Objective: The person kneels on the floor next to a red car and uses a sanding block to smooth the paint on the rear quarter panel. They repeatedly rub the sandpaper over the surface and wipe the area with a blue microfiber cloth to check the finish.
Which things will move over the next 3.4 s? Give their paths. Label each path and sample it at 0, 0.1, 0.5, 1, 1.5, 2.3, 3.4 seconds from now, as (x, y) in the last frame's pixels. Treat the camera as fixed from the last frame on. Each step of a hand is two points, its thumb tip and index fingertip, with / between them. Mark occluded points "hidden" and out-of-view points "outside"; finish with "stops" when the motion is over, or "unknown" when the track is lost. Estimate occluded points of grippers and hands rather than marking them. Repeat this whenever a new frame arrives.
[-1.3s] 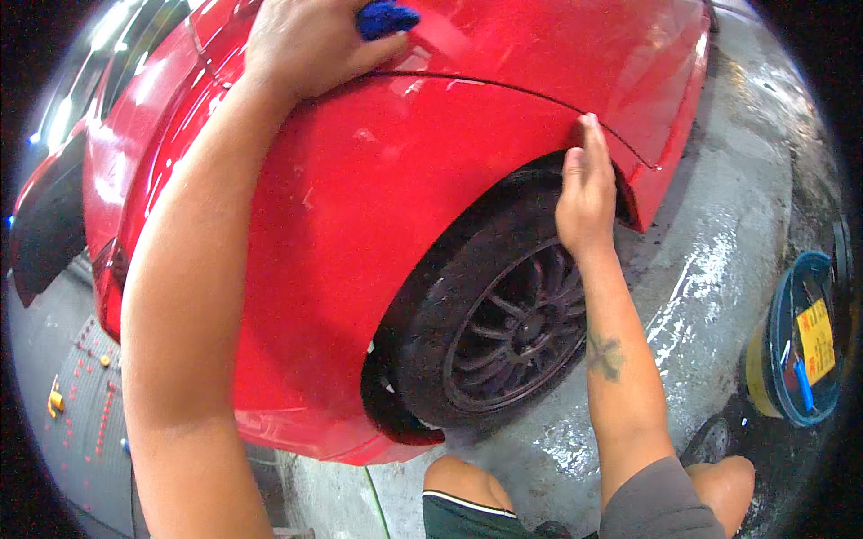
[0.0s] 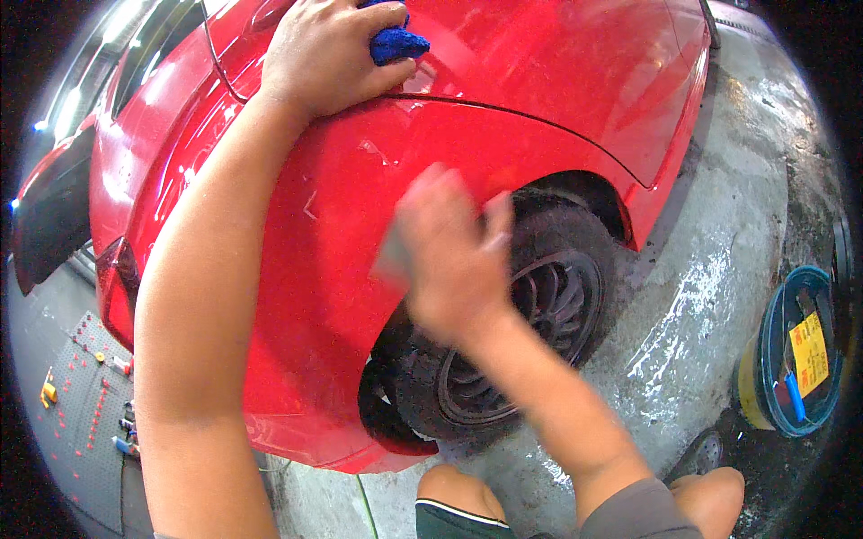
blue microfiber cloth: (395, 38) (397, 37) (529, 139) (224, 252) (136, 214) (231, 104) (143, 217)
gray-green sanding block: (396, 251) (510, 142) (670, 46) (813, 403) (817, 322) (807, 372) (544, 170)
left hand: (407, 59)/(392, 29) (409, 57)/(393, 28) (539, 194)/(539, 183) (251, 286)/(235, 272) (162, 213)/(139, 205) (254, 114)/(227, 104) (158, 212)/(143, 200)
right hand: (408, 262)/(415, 202) (495, 172)/(523, 127) (685, 53)/(661, 41) (815, 405)/(823, 386) (815, 355)/(826, 324) (818, 362)/(821, 351) (558, 180)/(513, 161)

